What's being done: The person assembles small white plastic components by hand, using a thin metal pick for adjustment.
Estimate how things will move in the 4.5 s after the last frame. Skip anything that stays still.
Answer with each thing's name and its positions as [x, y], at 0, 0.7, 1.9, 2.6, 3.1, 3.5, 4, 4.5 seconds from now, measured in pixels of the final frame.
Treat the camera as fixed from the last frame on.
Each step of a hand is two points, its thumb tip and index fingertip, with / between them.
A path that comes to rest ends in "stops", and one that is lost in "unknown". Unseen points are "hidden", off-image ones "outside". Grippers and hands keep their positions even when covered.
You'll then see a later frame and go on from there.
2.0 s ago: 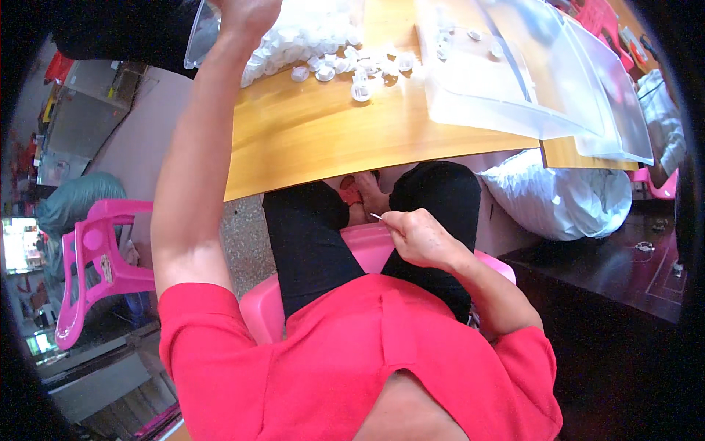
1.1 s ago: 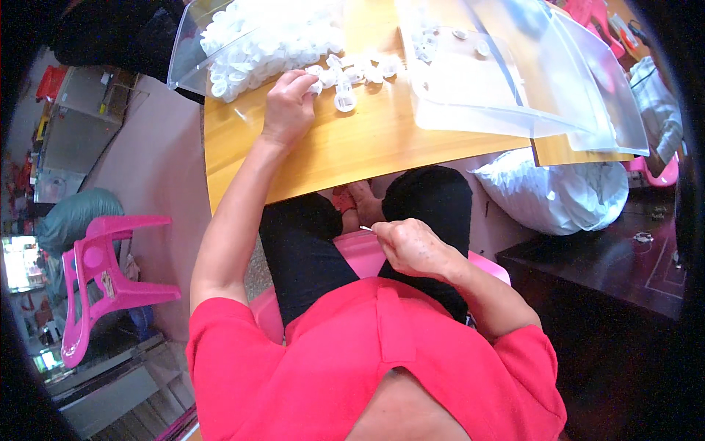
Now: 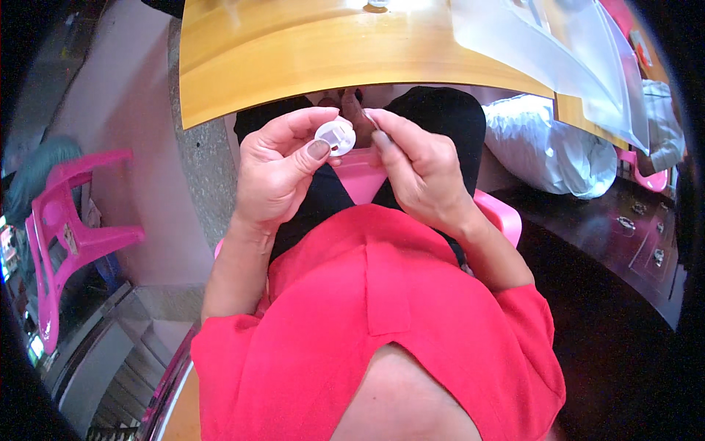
thin metal pick: [372, 121] [352, 149] [352, 135] [354, 139] [356, 138] [359, 147] [354, 137] [358, 139]
small round white plastic component: [336, 137] [335, 136] [343, 131] [348, 139] [348, 135] [352, 144] [339, 124] [343, 125]
left hand: [323, 144]/[331, 113] [330, 151]/[335, 115] [324, 135]/[335, 114] [338, 149]/[345, 125] [332, 139]/[341, 117] [337, 148]/[347, 128] [321, 128]/[329, 108] [334, 136]/[336, 108]
right hand: [378, 138]/[374, 121] [378, 169]/[361, 147] [383, 162]/[366, 141] [382, 165]/[375, 153] [389, 170]/[384, 158] [383, 165]/[370, 161] [362, 146]/[351, 161] [363, 147]/[350, 160]

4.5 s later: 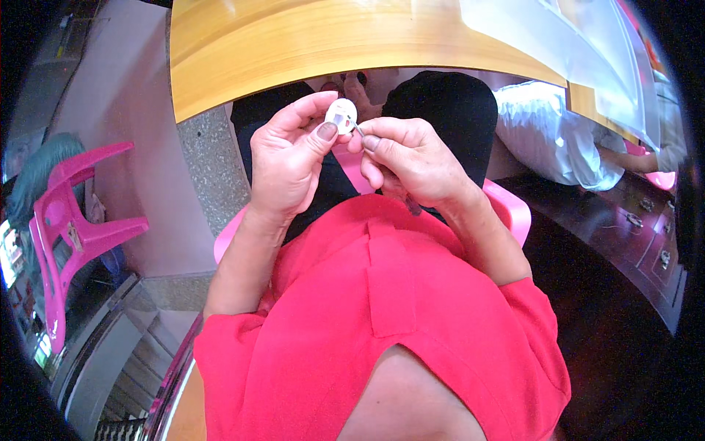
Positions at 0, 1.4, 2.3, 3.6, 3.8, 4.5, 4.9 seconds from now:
thin metal pick: [359, 130] [369, 136] hidden [361, 143] [359, 144] [375, 131] [379, 132]
small round white plastic component: [342, 116] [358, 130] [359, 148] [354, 136] [351, 138] [315, 83] hidden
left hand: [332, 128]/[335, 97] [351, 134]/[356, 118] [352, 143]/[360, 135] [341, 131]/[346, 120] [343, 133]/[346, 122] [296, 75]/[307, 70] unknown
right hand: [365, 139]/[350, 152] [402, 163]/[399, 152] [385, 177]/[391, 168] [397, 173]/[393, 157] [394, 173]/[390, 157] [407, 154]/[403, 146] [401, 149]/[395, 144]

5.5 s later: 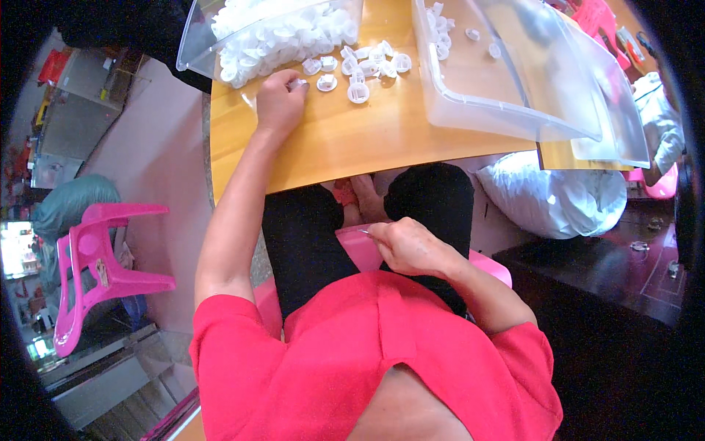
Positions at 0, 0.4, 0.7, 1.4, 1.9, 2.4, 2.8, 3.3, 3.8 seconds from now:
thin metal pick: [365, 232] [375, 195] [366, 201] [348, 235] [346, 235] [349, 234] [351, 231] stops
small round white plastic component: [300, 83] [340, 200] [347, 219] [335, 225] [337, 228] [336, 227] [338, 226] stops
left hand: [306, 89]/[300, 78] [324, 194]/[339, 185] [332, 219]/[343, 208] [327, 232]/[332, 208] [332, 231]/[335, 212] [333, 232]/[335, 214] [334, 231]/[337, 214] [331, 224]/[340, 212] [336, 231]/[340, 216]
right hand: [383, 243]/[378, 241] [374, 215]/[368, 205] [363, 219]/[359, 215] [362, 254]/[356, 241] [363, 252]/[357, 244] [360, 248]/[352, 244] [359, 242]/[348, 246] [376, 248]/[357, 225] [372, 249]/[356, 235]

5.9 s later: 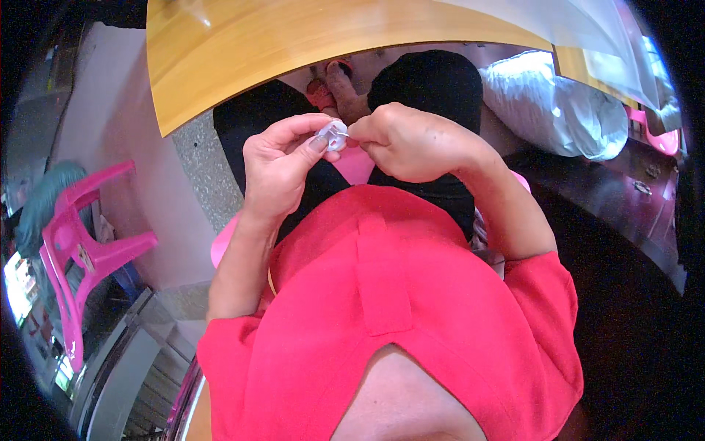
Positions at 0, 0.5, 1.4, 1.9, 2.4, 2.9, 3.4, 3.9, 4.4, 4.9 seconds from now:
thin metal pick: [345, 135] [344, 130] [340, 129] [332, 131] [342, 133] [352, 135] [342, 137] [332, 128] [335, 122] [343, 124]
small round white plastic component: [334, 135] [332, 129] [324, 118] [324, 120] [337, 136] [332, 126] [335, 126] [326, 118] [309, 114] [331, 121]
left hand: [325, 138]/[331, 119] [324, 132]/[330, 116] [314, 126]/[316, 106] [318, 128]/[318, 110] [334, 140]/[336, 126] [321, 129]/[325, 114] [327, 133]/[329, 116] [324, 126]/[321, 115] [294, 117]/[301, 102] [321, 123]/[325, 106]
right hand: [371, 148]/[351, 149] [364, 145]/[350, 144] [347, 144]/[344, 159] [344, 144]/[342, 149] [368, 167]/[365, 155] [378, 157]/[381, 151] [365, 155]/[369, 152] [349, 150]/[356, 141] [369, 152]/[368, 141] [368, 136]/[363, 139]

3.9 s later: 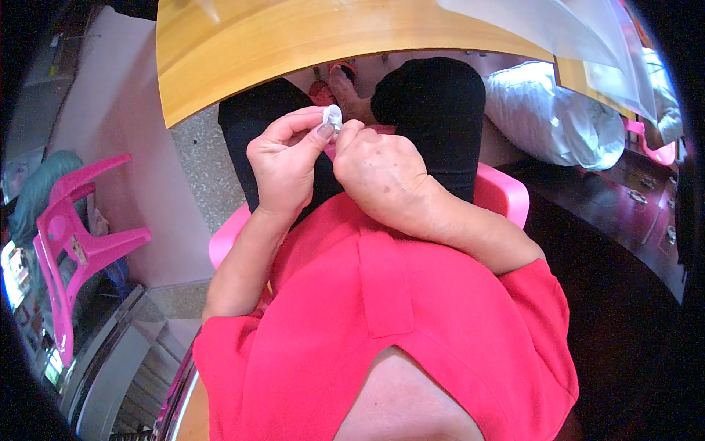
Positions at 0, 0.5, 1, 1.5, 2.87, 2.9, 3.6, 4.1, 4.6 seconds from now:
thin metal pick: [337, 128] [342, 122] [349, 124] [367, 124] [383, 89] [380, 90] [362, 104] [378, 70] [378, 89]
small round white plastic component: [333, 118] [317, 112] [339, 120] [354, 114] [321, 47] [302, 21] hidden hidden hidden
small round white plastic component: hidden hidden hidden hidden outside outside outside [333, 60] [359, 111]
left hand: [330, 126]/[328, 115] [302, 114]/[309, 100] [328, 121]/[333, 105] [340, 111]/[350, 102] [299, 40]/[308, 26] [284, 18]/[290, 4] outside [308, 50]/[331, 40] [347, 112]/[351, 99]
right hand: [353, 151]/[360, 142] [374, 152]/[374, 142] [374, 136]/[369, 140] [389, 141]/[389, 140] [400, 109]/[390, 112] [398, 109]/[389, 113] [386, 123]/[374, 121] [381, 99]/[373, 87] [384, 107]/[381, 112]

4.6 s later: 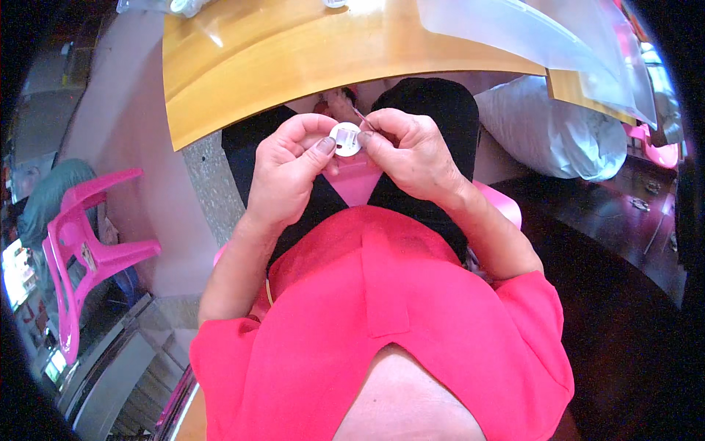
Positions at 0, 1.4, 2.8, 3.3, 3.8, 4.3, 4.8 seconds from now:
thin metal pick: [362, 118] [340, 143] [350, 156] [349, 152] [354, 153] [346, 142] [344, 145]
small round white plastic component: [346, 139] [326, 143] [339, 158] [339, 151] [345, 154] [333, 136] [333, 138]
left hand: [333, 142]/[338, 128] [327, 157]/[322, 123] [333, 162]/[340, 146] [332, 149]/[341, 134] [338, 154]/[344, 134] [326, 144]/[328, 120] [329, 146]/[331, 123]
right hand: [368, 135]/[367, 139] [353, 156]/[337, 144] [380, 173]/[360, 163] [380, 173]/[369, 165] [382, 172]/[372, 164] [359, 154]/[350, 163] [355, 157]/[348, 160]

